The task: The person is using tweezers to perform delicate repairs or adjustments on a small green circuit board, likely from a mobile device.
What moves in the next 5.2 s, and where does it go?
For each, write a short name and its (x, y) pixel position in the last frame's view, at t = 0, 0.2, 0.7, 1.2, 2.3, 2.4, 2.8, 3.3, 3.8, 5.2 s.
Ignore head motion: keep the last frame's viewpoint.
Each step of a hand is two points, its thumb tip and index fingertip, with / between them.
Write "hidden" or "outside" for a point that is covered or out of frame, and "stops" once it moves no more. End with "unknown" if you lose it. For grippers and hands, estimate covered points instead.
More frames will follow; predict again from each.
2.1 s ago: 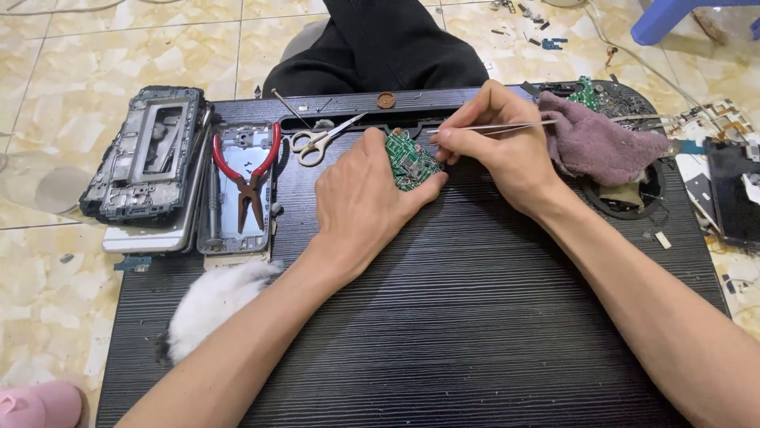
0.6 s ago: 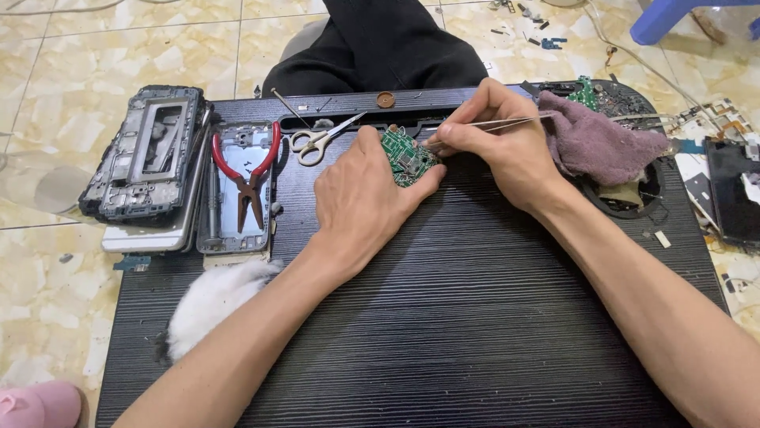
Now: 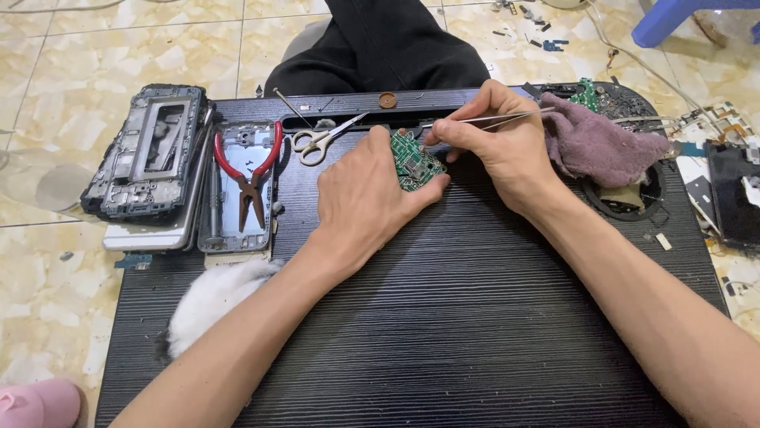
metal tweezers: (487, 119) (490, 123) (491, 125) (490, 120) (485, 119) (481, 111) (486, 103) (486, 103) (487, 103) (475, 101)
right hand: (434, 123)/(463, 126) (434, 132)/(467, 130) (441, 136)/(473, 131) (434, 128)/(469, 128) (449, 136)/(459, 123) (450, 127)/(455, 118) (454, 124)/(467, 111) (454, 123)/(464, 113) (455, 124)/(470, 109) (444, 121)/(457, 112)

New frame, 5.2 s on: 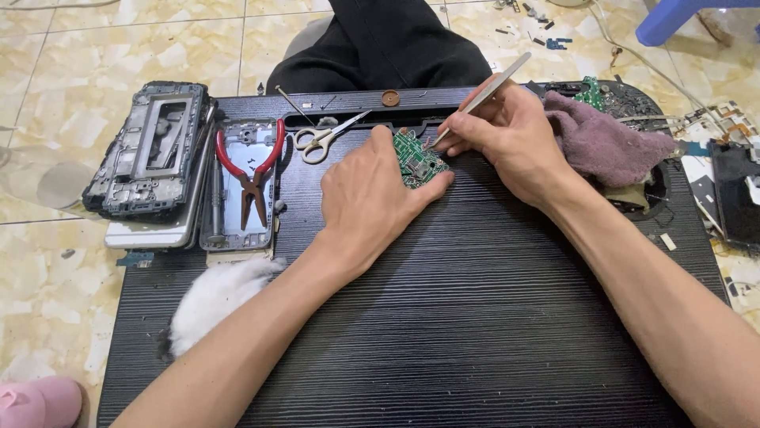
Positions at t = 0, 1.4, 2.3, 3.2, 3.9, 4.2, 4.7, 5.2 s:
metal tweezers: (480, 99) (491, 112) (492, 114) (488, 117) (481, 115) (490, 124) (492, 109) (484, 110)
left hand: (448, 171)/(384, 160) (440, 183)/(393, 150) (442, 187)/(391, 145) (437, 183)/(384, 140) (442, 182)/(385, 152) (436, 183)/(383, 149) (441, 179)/(384, 148) (450, 177)/(385, 148)
right hand: (449, 119)/(461, 110) (464, 135)/(470, 121) (466, 136)/(471, 121) (451, 135)/(459, 128) (450, 126)/(456, 127) (453, 141)/(462, 133) (459, 123)/(459, 128) (457, 121)/(462, 119)

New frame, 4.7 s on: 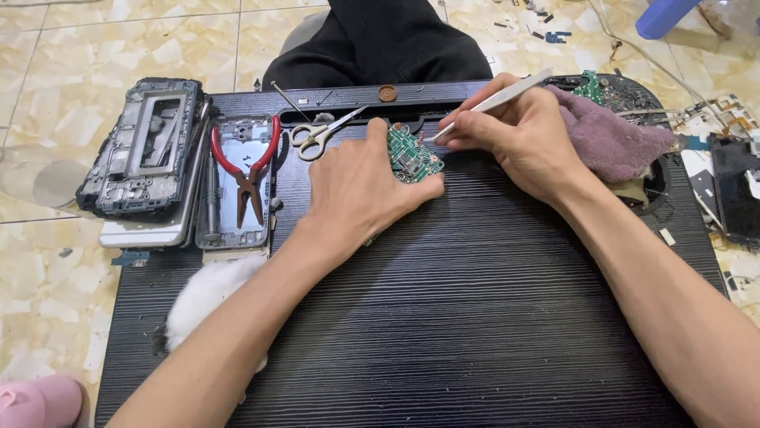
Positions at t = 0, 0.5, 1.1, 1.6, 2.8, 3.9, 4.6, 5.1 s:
metal tweezers: (489, 103) (482, 104) (479, 103) (479, 106) (479, 107) (482, 125) (483, 120) (481, 115)
right hand: (456, 118)/(456, 123) (454, 116)/(459, 113) (452, 114)/(457, 115) (446, 121)/(453, 125) (436, 129)/(443, 128) (439, 147)/(444, 137) (439, 151)/(443, 137) (439, 141)/(448, 133)

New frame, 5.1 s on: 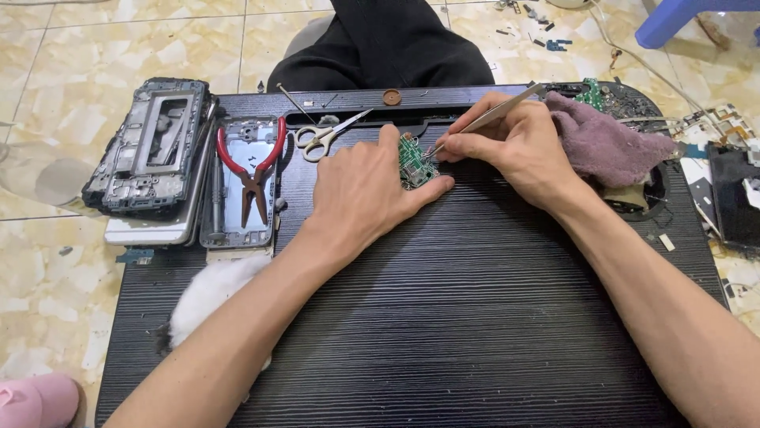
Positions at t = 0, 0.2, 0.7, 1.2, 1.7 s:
metal tweezers: (486, 119) (494, 118) (492, 134) (484, 117) (493, 128)

